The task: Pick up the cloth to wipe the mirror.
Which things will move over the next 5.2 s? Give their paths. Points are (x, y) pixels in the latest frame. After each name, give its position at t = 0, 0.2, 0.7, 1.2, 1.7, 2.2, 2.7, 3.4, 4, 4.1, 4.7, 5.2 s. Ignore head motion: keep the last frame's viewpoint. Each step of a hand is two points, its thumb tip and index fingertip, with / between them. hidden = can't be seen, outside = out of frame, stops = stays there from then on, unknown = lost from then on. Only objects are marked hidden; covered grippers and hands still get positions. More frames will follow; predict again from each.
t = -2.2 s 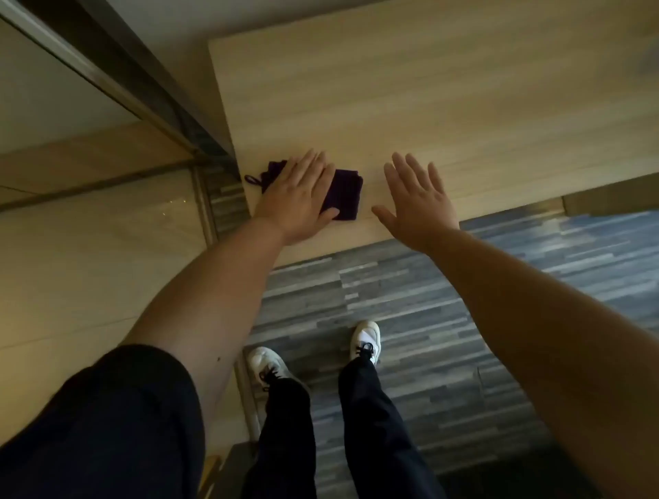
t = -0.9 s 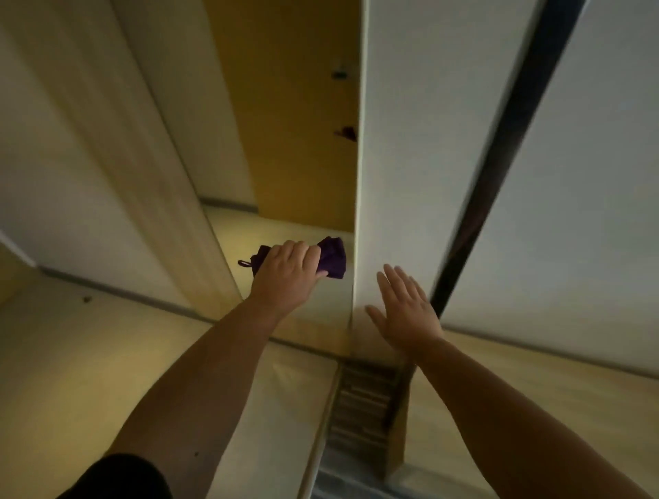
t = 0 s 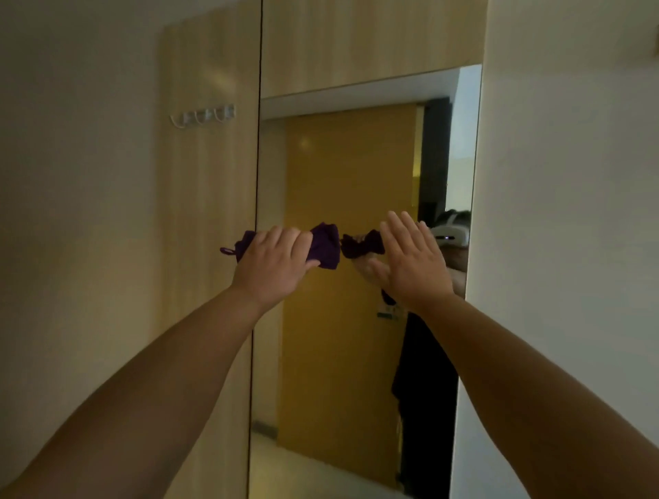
dark purple cloth: (289, 245) (293, 220) (289, 166) (296, 135) (288, 172) (282, 249) (334, 94) (327, 232) (338, 190) (345, 136) (364, 124) (361, 255)
left hand: (313, 260)/(297, 240) (313, 230)/(299, 213) (303, 172)/(291, 155) (307, 142)/(298, 129) (297, 177)/(294, 164) (292, 253)/(291, 238) (347, 95)/(345, 69) (340, 241)/(341, 221) (348, 193)/(346, 173) (354, 136)/(350, 117) (381, 130)/(379, 109) (377, 264)/(380, 247)
right hand: (369, 257)/(383, 221) (369, 224)/(382, 192) (347, 179)/(365, 148) (343, 169)/(361, 140) (346, 170)/(360, 143) (376, 167)/(391, 147) (381, 170)/(393, 148) (385, 166)/(393, 151) (419, 177)/(431, 151) (419, 177)/(431, 150) (423, 178)/(431, 155) (433, 175)/(437, 156)

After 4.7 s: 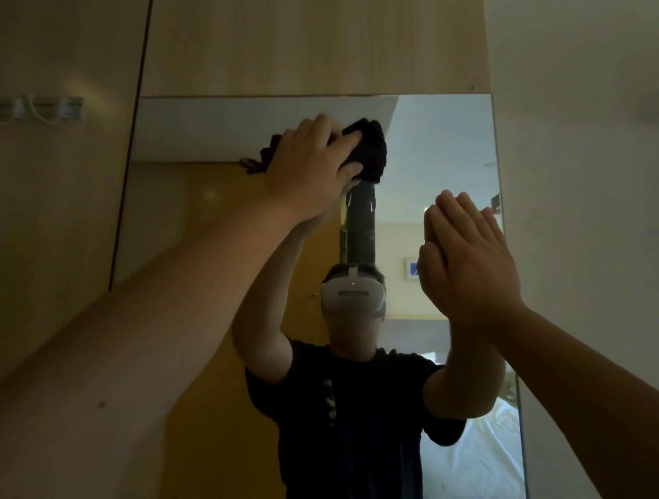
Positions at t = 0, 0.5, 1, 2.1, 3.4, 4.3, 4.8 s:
dark purple cloth: (325, 154) (330, 379) (363, 195) (386, 387) (463, 317) (242, 467) (74, 392)
left hand: (359, 163)/(353, 133) (367, 400)/(368, 362) (388, 198)/(378, 172) (423, 407)/(420, 375) (499, 336)/(494, 299) (290, 489)/(292, 439) (119, 403)/(106, 363)
right hand: (431, 241)/(434, 208) (453, 239)/(445, 210) (467, 260)/(468, 224) (522, 238)/(522, 208) (549, 242)/(540, 219) (400, 341)/(403, 305) (268, 419)/(290, 367)

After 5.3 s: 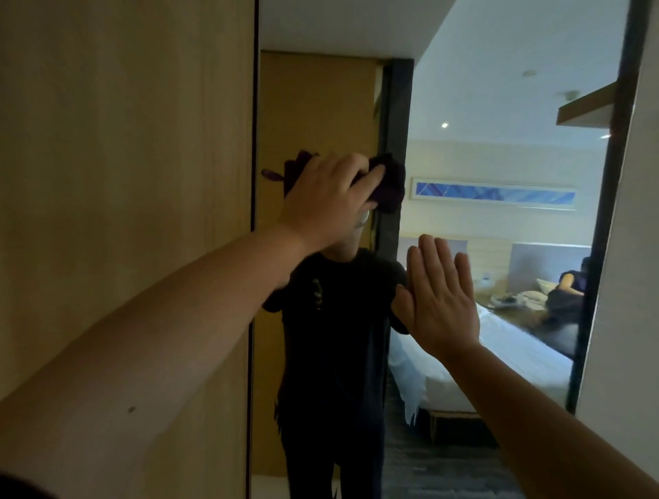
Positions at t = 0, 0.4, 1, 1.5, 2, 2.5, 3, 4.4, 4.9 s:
dark purple cloth: (344, 183) (311, 401) (378, 160) (397, 299) (396, 390) (480, 153) (454, 382) (526, 435) (463, 397)
left hand: (368, 196)/(372, 162) (328, 412)/(345, 396) (406, 171)/(409, 135) (421, 306)/(428, 282) (418, 399)/(434, 378) (504, 163)/(507, 129) (464, 385)/(491, 371) (547, 445)/(564, 432) (486, 412)/(500, 387)
right hand: (403, 283)/(418, 244) (403, 283)/(419, 246) (478, 281)/(494, 241) (480, 280)/(497, 240) (526, 278)/(545, 236) (552, 276)/(561, 240) (553, 276)/(564, 241) (604, 269)/(618, 233) (596, 312)/(597, 273)

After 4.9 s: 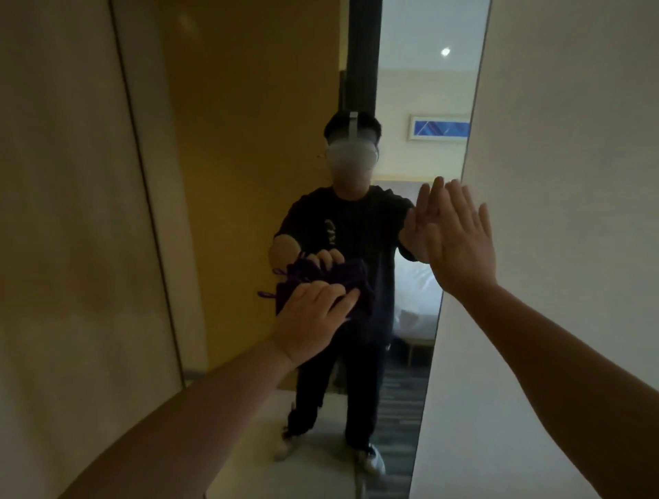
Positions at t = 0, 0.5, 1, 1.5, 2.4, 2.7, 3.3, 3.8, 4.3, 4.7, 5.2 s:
dark purple cloth: (324, 296) (176, 306) (194, 240) (215, 394) (268, 305) (267, 420) (313, 219) (329, 406) (335, 300) (368, 247) (368, 403)
left hand: (345, 309)/(353, 288) (198, 309)/(203, 291) (217, 245)/(216, 226) (227, 397)/(239, 388) (280, 308)/(288, 296) (279, 426)/(292, 419) (320, 232)/(325, 213) (345, 411)/(359, 404) (352, 306)/(356, 291) (384, 250)/(390, 235) (382, 413)/(397, 402)
right hand: (432, 222)/(443, 188) (276, 308)/(282, 268) (277, 295)/(283, 262) (279, 293)/(281, 263) (333, 310)/(349, 282) (336, 311)/(348, 283) (385, 305)/(398, 272) (392, 305)/(401, 277) (423, 304)/(430, 273) (446, 294)/(461, 266) (444, 293)/(460, 266)

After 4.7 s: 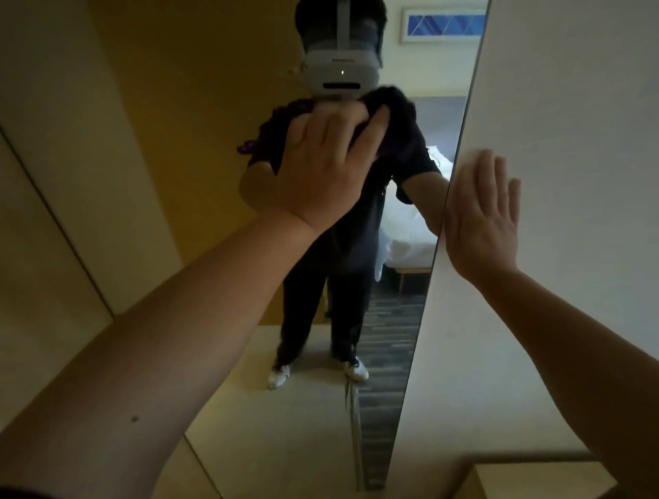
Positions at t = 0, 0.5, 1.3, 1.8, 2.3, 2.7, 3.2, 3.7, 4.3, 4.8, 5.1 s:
dark purple cloth: (340, 134) (352, 340) (394, 245) (381, 350) (202, 340) (131, 338) (165, 367) (173, 389) (184, 362) (229, 449) (213, 426)
left hand: (364, 137)/(373, 110) (369, 349)/(386, 338) (411, 249)/(430, 233) (395, 361)/(414, 346) (216, 341)/(238, 327) (151, 335)/(166, 320) (190, 368)/(185, 357) (195, 386)/(190, 380) (205, 361)/(202, 352) (240, 451)/(250, 446) (231, 423)/(232, 421)
right hand: (452, 202)/(475, 160) (448, 201)/(473, 162) (447, 210)/(470, 167) (451, 209)/(473, 165) (434, 267)/(447, 222) (268, 323)/(270, 276) (260, 384)/(265, 350) (262, 383)/(266, 358) (261, 383)/(266, 362) (263, 384)/(266, 362) (310, 390)/(320, 366)

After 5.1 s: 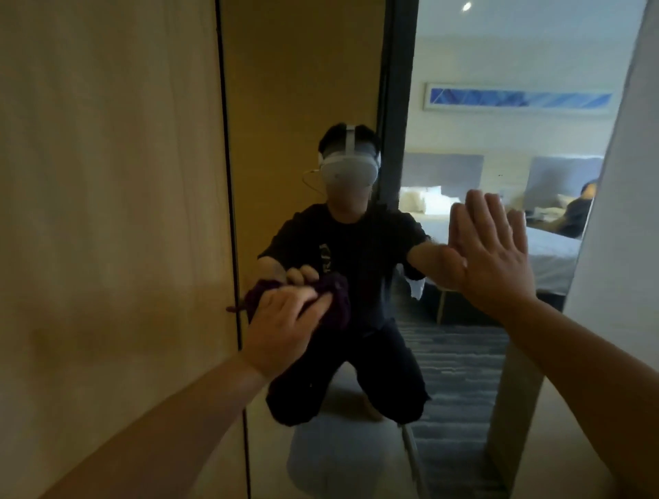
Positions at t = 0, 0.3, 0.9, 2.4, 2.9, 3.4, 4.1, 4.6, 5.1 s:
dark purple cloth: (297, 302) (353, 116) (339, 346) (401, 355) (466, 161) (459, 314) (531, 165) (529, 299) (481, 351)
left hand: (318, 307)/(328, 291) (378, 127)/(384, 98) (356, 353)/(372, 339) (409, 362)/(429, 346) (487, 170)/(495, 142) (474, 320)/(493, 306) (548, 174)/(565, 146) (545, 306)/(562, 291) (497, 360)/(515, 345)
right hand: (443, 246)/(463, 200) (445, 246)/(462, 205) (446, 243)/(462, 205) (510, 239)/(519, 199) (551, 229)/(568, 193) (556, 230)/(570, 193) (597, 243)/(620, 206) (593, 243)/(616, 208) (600, 248)/(619, 220)

